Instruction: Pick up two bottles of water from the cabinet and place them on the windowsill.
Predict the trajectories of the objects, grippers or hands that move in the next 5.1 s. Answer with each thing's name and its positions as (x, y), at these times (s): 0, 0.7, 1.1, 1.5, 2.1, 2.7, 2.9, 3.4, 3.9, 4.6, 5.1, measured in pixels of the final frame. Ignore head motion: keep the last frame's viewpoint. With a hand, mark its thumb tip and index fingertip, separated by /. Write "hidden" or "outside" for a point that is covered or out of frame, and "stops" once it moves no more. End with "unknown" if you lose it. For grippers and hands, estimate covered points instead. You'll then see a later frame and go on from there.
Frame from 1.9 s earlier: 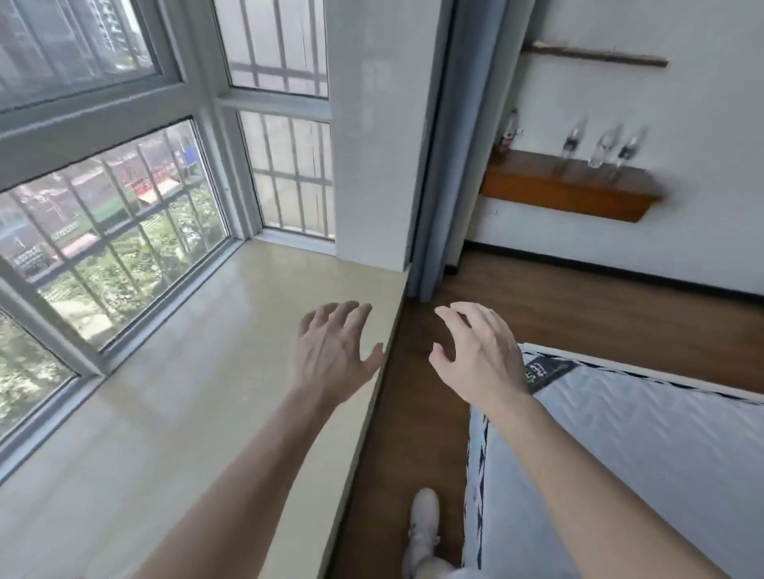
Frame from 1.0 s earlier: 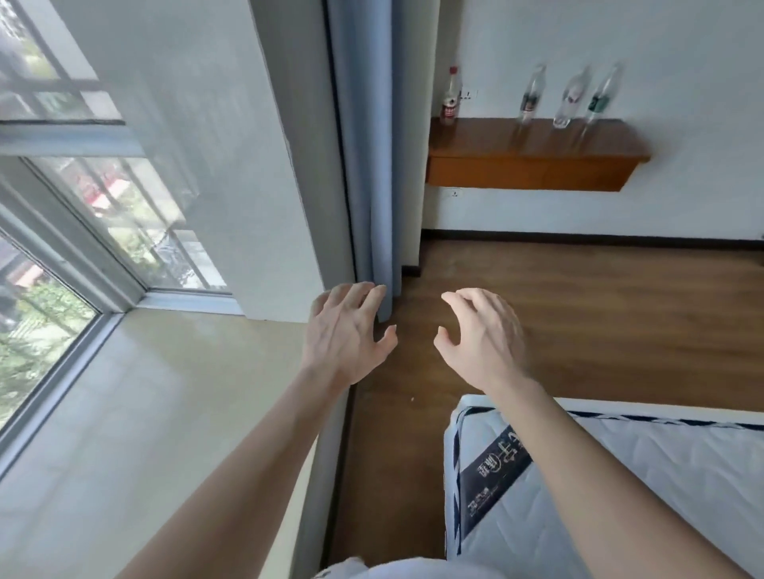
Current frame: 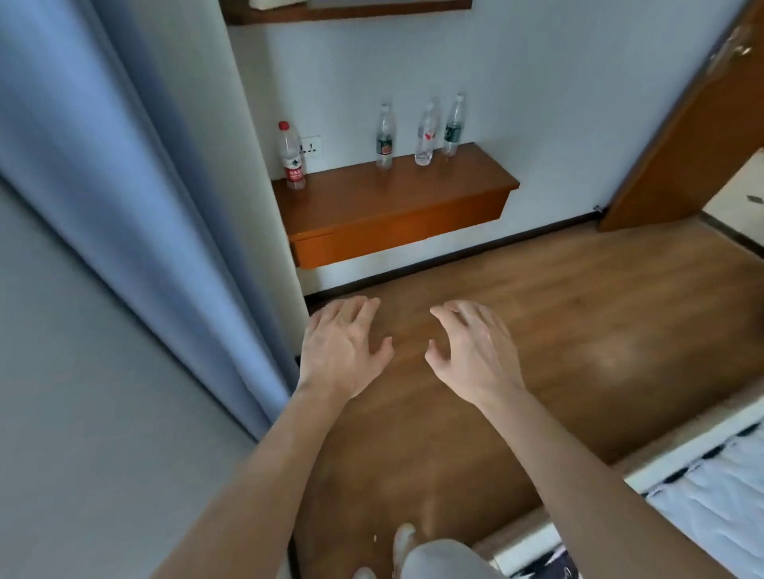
white-capped bottle with red and white label: (426, 135) (426, 135) (426, 135) (426, 135) (426, 135) (426, 136) (427, 129) (434, 117) (449, 88) (422, 110) (456, 169)
green-label bottle with white and green cap: (454, 127) (454, 127) (454, 127) (454, 127) (454, 127) (453, 125) (453, 125) (461, 107) (476, 76) (434, 99) (430, 146)
left hand: (387, 336)/(373, 302) (483, 187)/(473, 171) (498, 149)/(489, 137) (486, 123)/(478, 113) (452, 131)/(443, 129) (438, 132)/(420, 130) (442, 129)/(426, 122) (449, 108)/(431, 111) (461, 81)/(446, 74) (431, 93)/(410, 96) (449, 154)/(450, 157)
right hand: (436, 346)/(440, 317) (500, 202)/(509, 185) (512, 160)/(520, 149) (500, 126)/(505, 116) (468, 123)/(471, 116) (449, 130)/(457, 125) (445, 128)/(451, 125) (452, 109)/(460, 101) (466, 76)/(475, 65) (432, 98)/(421, 90) (439, 157)/(423, 144)

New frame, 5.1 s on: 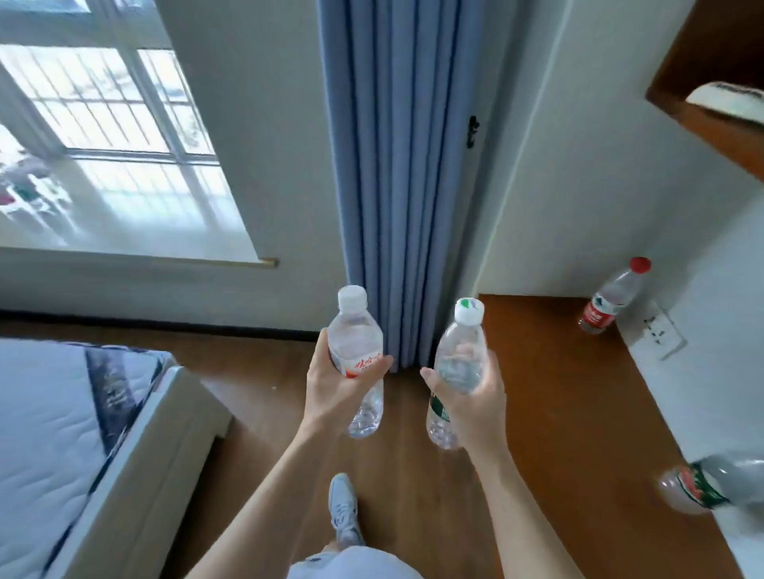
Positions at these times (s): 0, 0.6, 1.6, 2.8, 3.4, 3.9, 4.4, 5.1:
white-capped bottle with red and white label: (357, 359) (138, 271) (67, 165) outside outside outside outside (5, 119)
green-label bottle with white and green cap: (457, 371) (236, 271) (135, 166) outside outside outside outside (49, 141)
left hand: (390, 361)/(360, 336) (183, 272)/(140, 260) (101, 181)/(58, 176) outside outside outside outside (47, 153)/(49, 158)
right hand: (422, 375)/(454, 352) (219, 288)/(244, 268) (126, 186)/(141, 173) outside outside outside outside (53, 161)/(73, 159)

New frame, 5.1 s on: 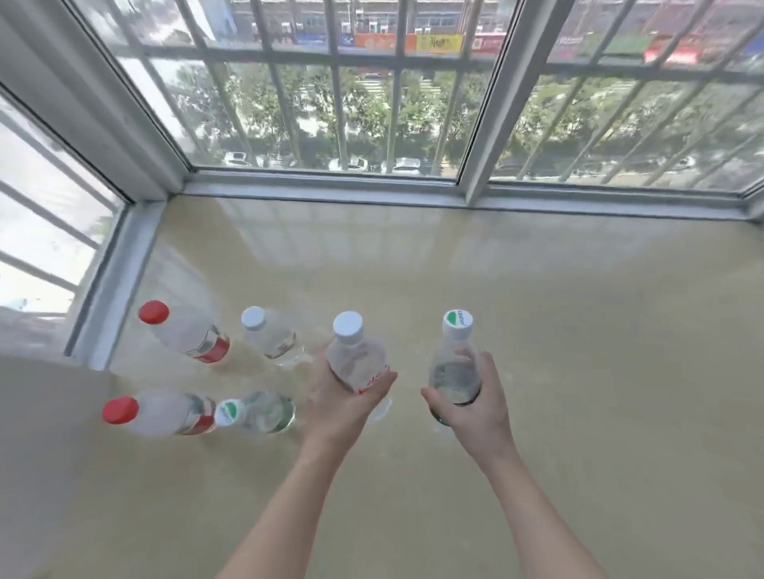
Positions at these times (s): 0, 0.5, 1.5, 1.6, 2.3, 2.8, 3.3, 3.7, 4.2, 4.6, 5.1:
white-capped bottle with red and white label: (358, 361) (372, 330) (365, 349) (365, 350) (369, 378) (369, 378) (369, 378) (369, 378) hidden hidden hidden
green-label bottle with white and green cap: (455, 365) (431, 334) (444, 345) (444, 345) (442, 351) (442, 351) (442, 351) (442, 351) (442, 351) hidden hidden
left hand: (400, 372)/(358, 347) (393, 344)/(364, 321) (386, 356)/(358, 338) (388, 356)/(359, 336) (383, 449)/(357, 413) (429, 496)/(399, 412) (644, 539)/(572, 333) outside unknown
right hand: (423, 393)/(452, 358) (405, 352)/(435, 325) (415, 362)/(445, 341) (415, 363)/(444, 341) (458, 440)/(469, 401) (528, 477)/(541, 412) (747, 506)/outside outside unknown

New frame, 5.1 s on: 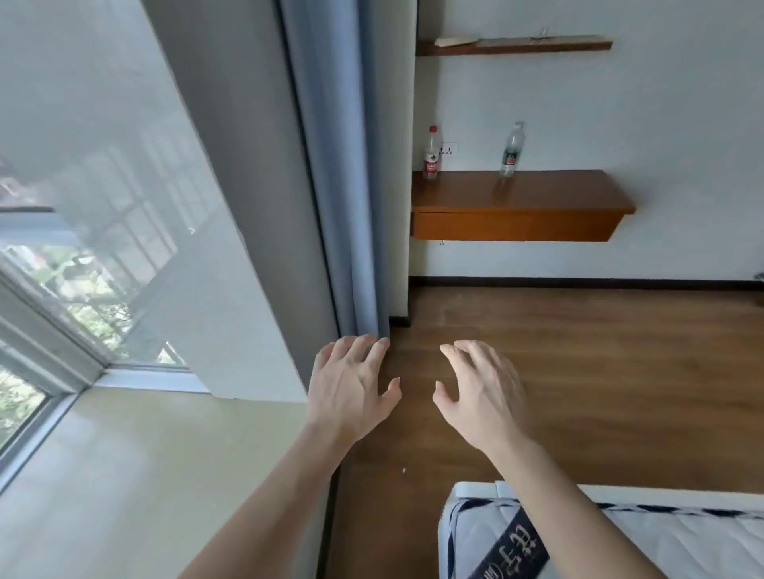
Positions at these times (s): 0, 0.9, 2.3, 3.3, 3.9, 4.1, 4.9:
red-capped bottle with red label: (432, 153) (432, 153) (432, 153) (432, 153) (431, 148) (435, 146) (465, 127)
bottle with green and orange label: (512, 150) (512, 150) (512, 150) (512, 150) (508, 151) (506, 148) (500, 127)
left hand: (395, 379)/(380, 347) (437, 213)/(433, 199) (501, 149)/(493, 140) (449, 163)/(433, 161) (442, 150)/(430, 149) (446, 148)/(433, 144) (475, 125)/(461, 121)
right hand: (444, 390)/(450, 359) (457, 232)/(470, 217) (519, 154)/(523, 147) (509, 156)/(520, 150) (498, 151)/(511, 148) (499, 150)/(509, 145) (488, 125)/(499, 120)

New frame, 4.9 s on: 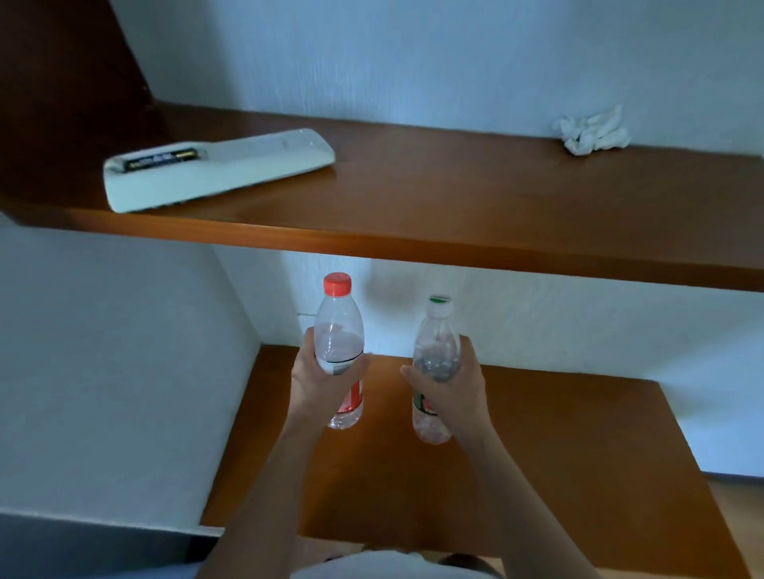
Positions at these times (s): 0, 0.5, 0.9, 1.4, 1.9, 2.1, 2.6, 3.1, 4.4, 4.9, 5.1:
red-capped bottle with red label: (340, 350) (263, 386) outside hidden hidden hidden hidden hidden hidden hidden hidden
bottle with green and orange label: (436, 369) (351, 366) (190, 528) outside hidden hidden hidden hidden hidden hidden hidden
left hand: (367, 356)/(333, 328) (302, 381)/(259, 361) outside unknown
right hand: (402, 366)/(439, 336) (316, 385)/(341, 333) outside/(152, 503) unknown

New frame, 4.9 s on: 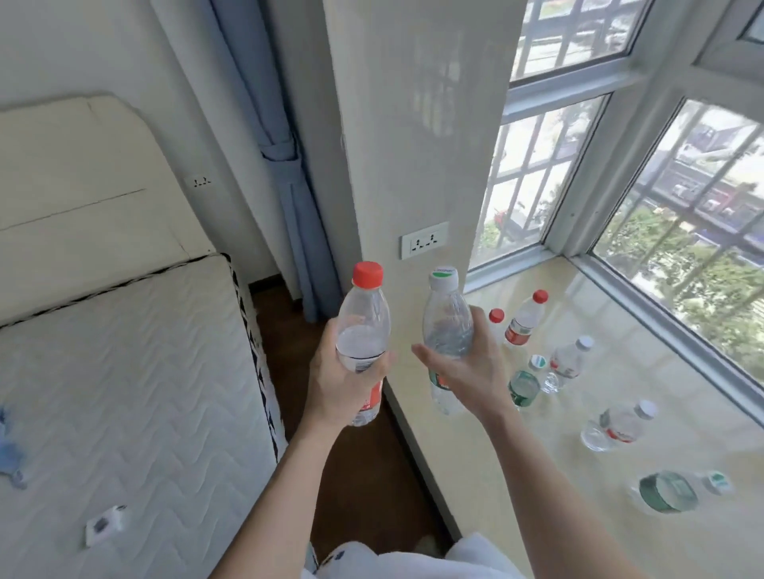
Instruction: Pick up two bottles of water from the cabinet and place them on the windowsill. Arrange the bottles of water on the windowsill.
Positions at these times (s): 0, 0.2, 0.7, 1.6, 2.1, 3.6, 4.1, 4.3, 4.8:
red-capped bottle with red label: (363, 341) (437, 301) (606, 321) (607, 436) (600, 441) (582, 451) stops
bottle with green and orange label: (448, 339) (513, 314) (703, 398) (669, 504) (649, 504) (643, 522) stops
left hand: (394, 358)/(363, 324) (457, 330)/(432, 299) (607, 377)/(597, 335) (593, 474)/(575, 450) (589, 482)/(588, 446) (555, 482)/(554, 459) (517, 475)/(525, 435) (471, 440)/(477, 411) (470, 355)/(475, 321)
right hand: (414, 348)/(446, 317) (473, 330)/(508, 311) (629, 407)/(691, 414) (615, 497)/(655, 520) (603, 496)/(649, 520) (587, 511)/(617, 528) (565, 552)/outside (523, 541)/(556, 551) (500, 384)/(546, 393)

